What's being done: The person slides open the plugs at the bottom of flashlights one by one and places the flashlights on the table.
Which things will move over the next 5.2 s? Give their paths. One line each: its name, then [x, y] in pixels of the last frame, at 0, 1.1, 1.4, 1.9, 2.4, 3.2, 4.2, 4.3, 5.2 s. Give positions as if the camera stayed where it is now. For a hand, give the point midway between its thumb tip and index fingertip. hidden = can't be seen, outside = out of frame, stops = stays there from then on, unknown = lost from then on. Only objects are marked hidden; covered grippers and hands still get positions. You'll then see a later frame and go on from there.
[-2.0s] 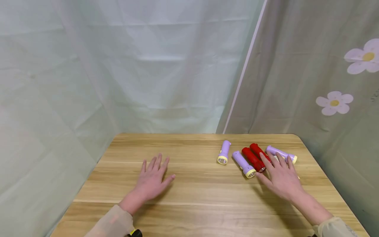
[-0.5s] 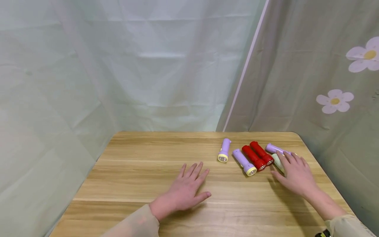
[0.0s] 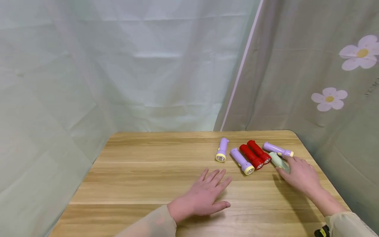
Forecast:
pale green flashlight: [280, 163] [278, 162] [279, 162] [279, 162] [283, 162] [237, 156] [208, 160] [208, 160] [204, 161]
right hand: [274, 163] [276, 167] [276, 167] [276, 168] [279, 166] [231, 159] [203, 163] [203, 163] [199, 166]

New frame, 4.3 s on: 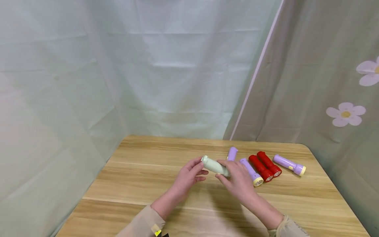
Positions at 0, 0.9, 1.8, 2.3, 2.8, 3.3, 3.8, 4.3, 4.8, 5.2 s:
pale green flashlight: [216, 167] [212, 168] [211, 167] [209, 166] stops
right hand: [210, 170] [206, 172] [205, 170] [203, 170] stops

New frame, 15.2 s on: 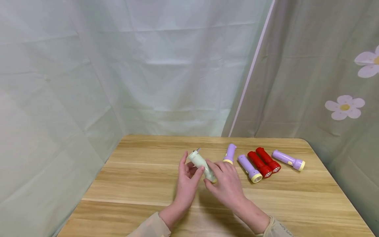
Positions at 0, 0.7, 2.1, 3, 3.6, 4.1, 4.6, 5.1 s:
pale green flashlight: [203, 167] [203, 166] [162, 162] [147, 156] [148, 156] [148, 155] stops
left hand: [190, 160] [197, 165] [155, 161] [140, 155] [140, 154] [139, 153] [138, 152] [145, 143]
right hand: [199, 171] [199, 170] [214, 179] [220, 183] [220, 184] [220, 184] [220, 184] [228, 176]

